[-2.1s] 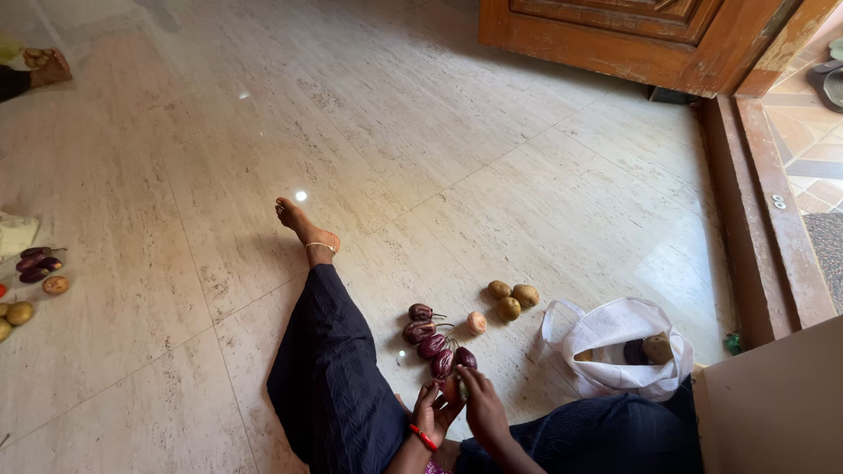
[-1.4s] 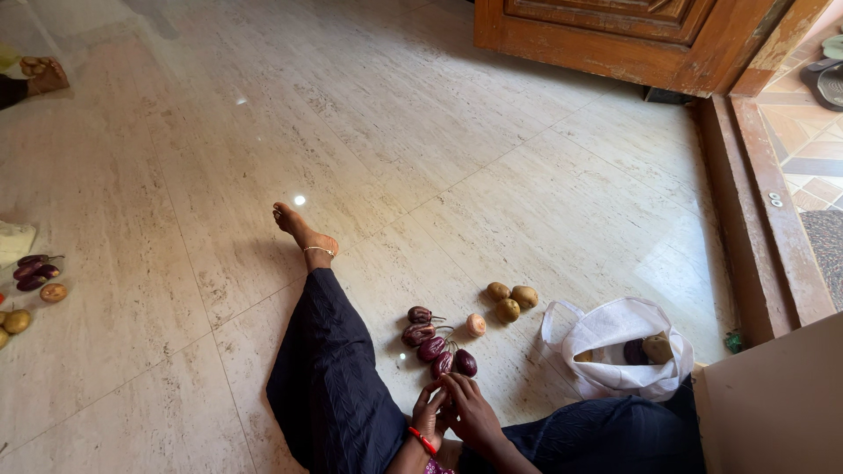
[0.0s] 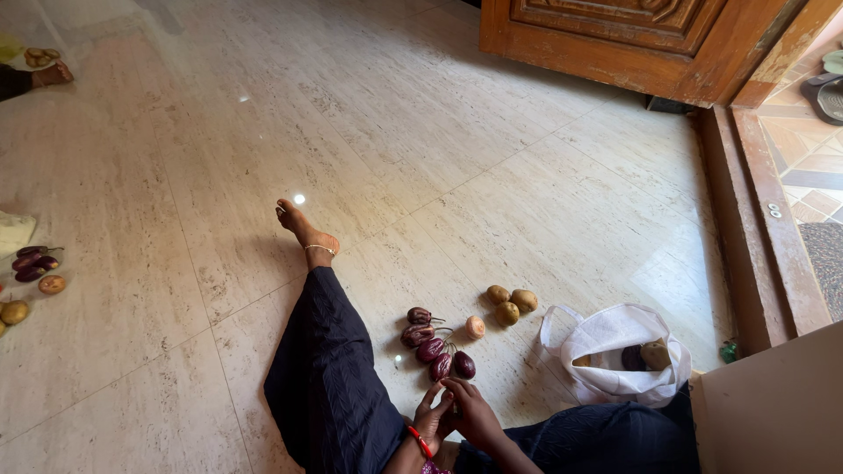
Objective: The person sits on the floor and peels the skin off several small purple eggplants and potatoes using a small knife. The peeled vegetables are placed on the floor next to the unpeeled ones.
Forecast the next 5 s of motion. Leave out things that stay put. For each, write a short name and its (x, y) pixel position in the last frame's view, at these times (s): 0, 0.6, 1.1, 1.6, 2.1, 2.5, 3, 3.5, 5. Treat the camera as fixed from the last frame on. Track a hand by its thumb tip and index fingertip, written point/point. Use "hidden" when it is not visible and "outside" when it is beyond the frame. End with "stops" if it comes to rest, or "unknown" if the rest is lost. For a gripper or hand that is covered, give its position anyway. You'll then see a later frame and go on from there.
small dark checkered cloth: hidden hidden (472, 404) (473, 382) (460, 390) (465, 400) (452, 384) (467, 394) hidden
left hand: (452, 393)/(446, 380) (446, 382)/(442, 385) (458, 389)/(459, 385) (459, 389)/(459, 379) (461, 396)/(459, 391) (460, 394)/(453, 383) (452, 384)/(455, 382) (455, 391)/(446, 377) (450, 381)/(443, 377)
right hand: (447, 414)/(444, 380) (454, 411)/(449, 375) (466, 376)/(453, 369) (467, 386)/(470, 374) (467, 397)/(457, 381) (464, 403)/(461, 388) (459, 405)/(449, 379) (449, 408)/(451, 382) (456, 384)/(453, 385)

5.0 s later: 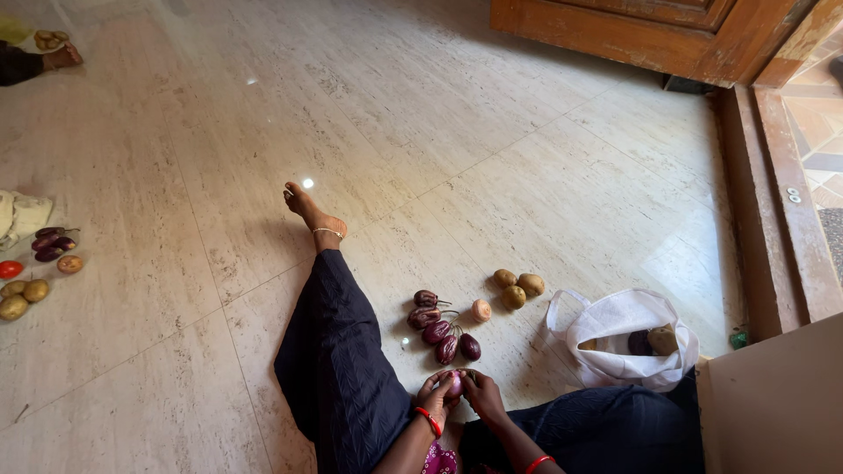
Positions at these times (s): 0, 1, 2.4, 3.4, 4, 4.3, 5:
pink-purple onion: (453, 386) (451, 377) (448, 377) hidden hidden (457, 388) (480, 395)
small dark checkered cloth: hidden (471, 390) hidden hidden (453, 391) (469, 384) (479, 387)
left hand: (454, 370)/(448, 366) (439, 380)/(445, 370) (430, 373)/(445, 365) (429, 368)/(444, 361) (452, 386)/(456, 379) (441, 382)/(452, 372) (486, 407)/(477, 384)
right hand: (461, 373)/(457, 374) (471, 385)/(459, 367) (445, 407)/(427, 386) (445, 399)/(439, 369) (446, 409)/(455, 376) (448, 401)/(450, 375) (489, 370)/(470, 382)

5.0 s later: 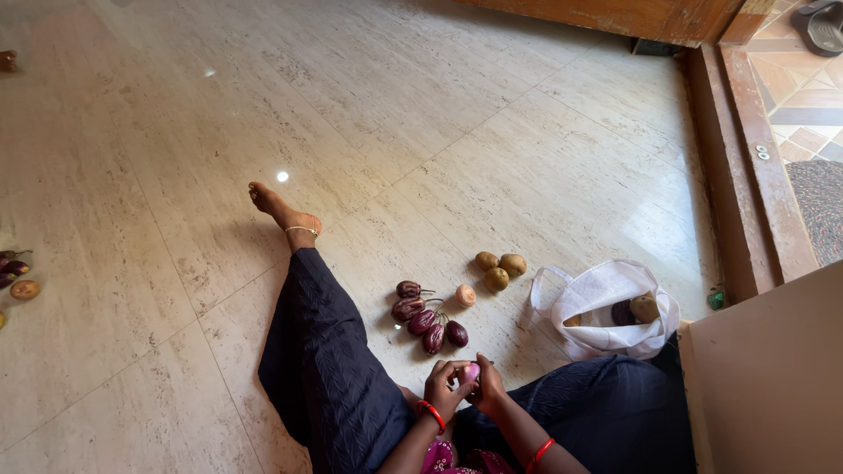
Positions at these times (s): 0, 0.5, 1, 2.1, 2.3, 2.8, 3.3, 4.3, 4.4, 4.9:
pink-purple onion: (470, 374) (456, 373) (464, 329) (457, 275) stops
small dark checkered cloth: (470, 367) (477, 368) (517, 335) (519, 331) (518, 334) (521, 332) (517, 332) hidden hidden hidden
left hand: (478, 386)/(467, 363) (467, 379)/(456, 366) (473, 337)/(466, 316) (469, 281)/(449, 269) (471, 284)/(447, 268) (472, 309)/(440, 267) (457, 314)/(435, 275) (475, 373)/(472, 345) (471, 381)/(467, 354) (458, 395)/(456, 378)
right hand: (478, 349)/(461, 362) (469, 359)/(453, 371) (526, 316)/(506, 314) (524, 315)/(506, 320) (523, 317)/(505, 322) (526, 316)/(512, 320) (520, 313)/(506, 317) (586, 297)/(585, 295) (583, 297)/(589, 289) (597, 304)/(620, 296)

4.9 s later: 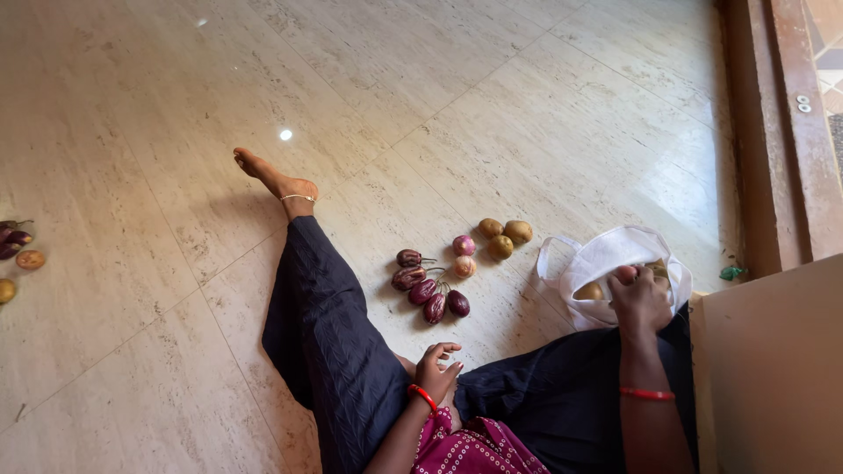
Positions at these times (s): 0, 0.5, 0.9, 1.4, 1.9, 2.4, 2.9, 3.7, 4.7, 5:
small dark checkered cloth: hidden (468, 387) (480, 360) (458, 354) (437, 347) hidden hidden (439, 336) (471, 348) hidden
reddish-brown onion: (626, 275) (457, 369) (445, 341) (450, 341) (455, 340) (460, 340) (469, 351) hidden (462, 359) (451, 344)
left hand: (460, 365)/(458, 349) (449, 345)/(473, 357) (437, 335)/(440, 327) (430, 322)/(447, 320) (433, 329)/(450, 329) (448, 335)/(456, 330) (463, 350)/(472, 345) (435, 330)/(455, 331) (457, 363)/(475, 363) (440, 345)/(451, 335)
right hand: (610, 279)/(637, 271) (452, 379)/(457, 347) (478, 359)/(471, 341) (446, 365)/(435, 332) (440, 359)/(438, 326) (447, 346)/(455, 322) (478, 324)/(470, 338) (433, 363)/(436, 330) (471, 328)/(471, 340) (457, 342)/(457, 331)

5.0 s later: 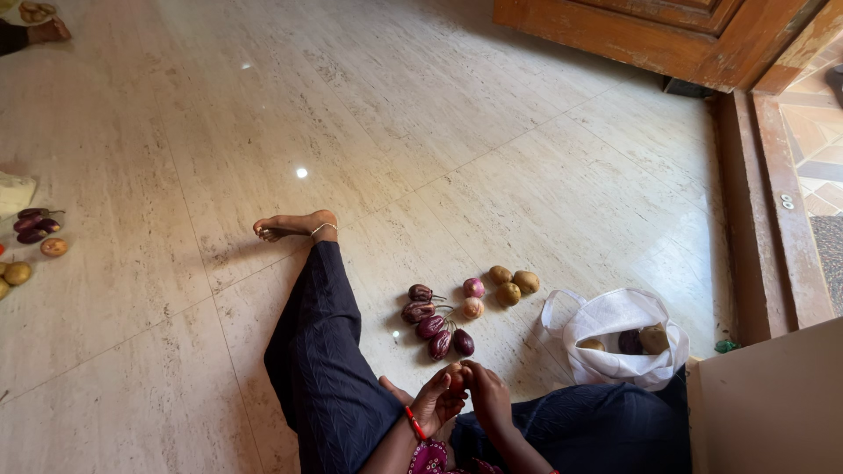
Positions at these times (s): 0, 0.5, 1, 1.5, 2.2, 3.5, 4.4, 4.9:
small dark checkered cloth: hidden hidden hidden hidden (477, 380) (463, 385) (448, 375) (465, 389)
left hand: (448, 376)/(456, 369) (420, 359)/(461, 353) (454, 383)/(464, 369) (459, 368)/(453, 380) (464, 385)/(465, 375) (460, 386)/(472, 389) (442, 368)/(463, 370) (445, 372)/(465, 373)
right hand: (466, 374)/(466, 363) (446, 398)/(436, 364) (448, 397)/(453, 369) (452, 384)/(464, 369) (474, 366)/(473, 369) (470, 373)/(464, 371) (439, 404)/(441, 373) (446, 398)/(454, 366)

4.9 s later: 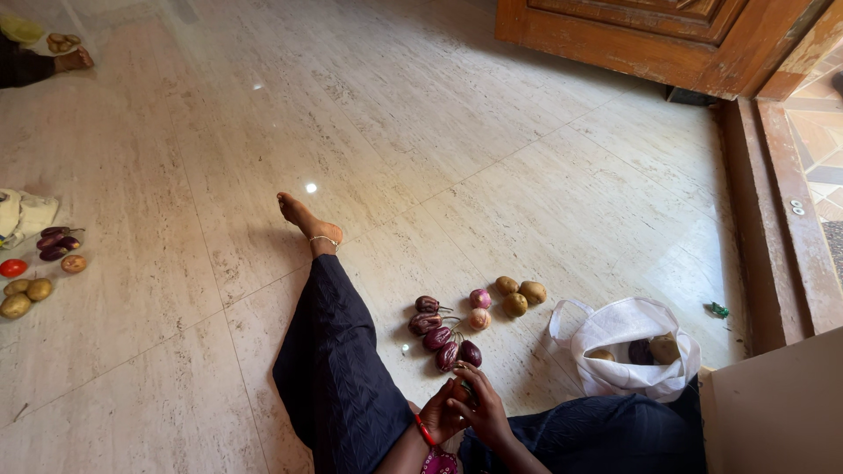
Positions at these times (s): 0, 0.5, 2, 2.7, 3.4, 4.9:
small dark checkered cloth: (469, 394) (468, 390) hidden (453, 404) hidden (472, 390)
left hand: (450, 378)/(470, 379) (454, 380)/(468, 383) (463, 392)/(472, 385) (435, 371)/(463, 370) (440, 376)/(468, 381) (447, 377)/(469, 379)
right hand: (450, 403)/(457, 371) (471, 396)/(462, 368) (476, 387)/(475, 384) (453, 414)/(449, 372) (456, 403)/(449, 381) (450, 398)/(457, 370)

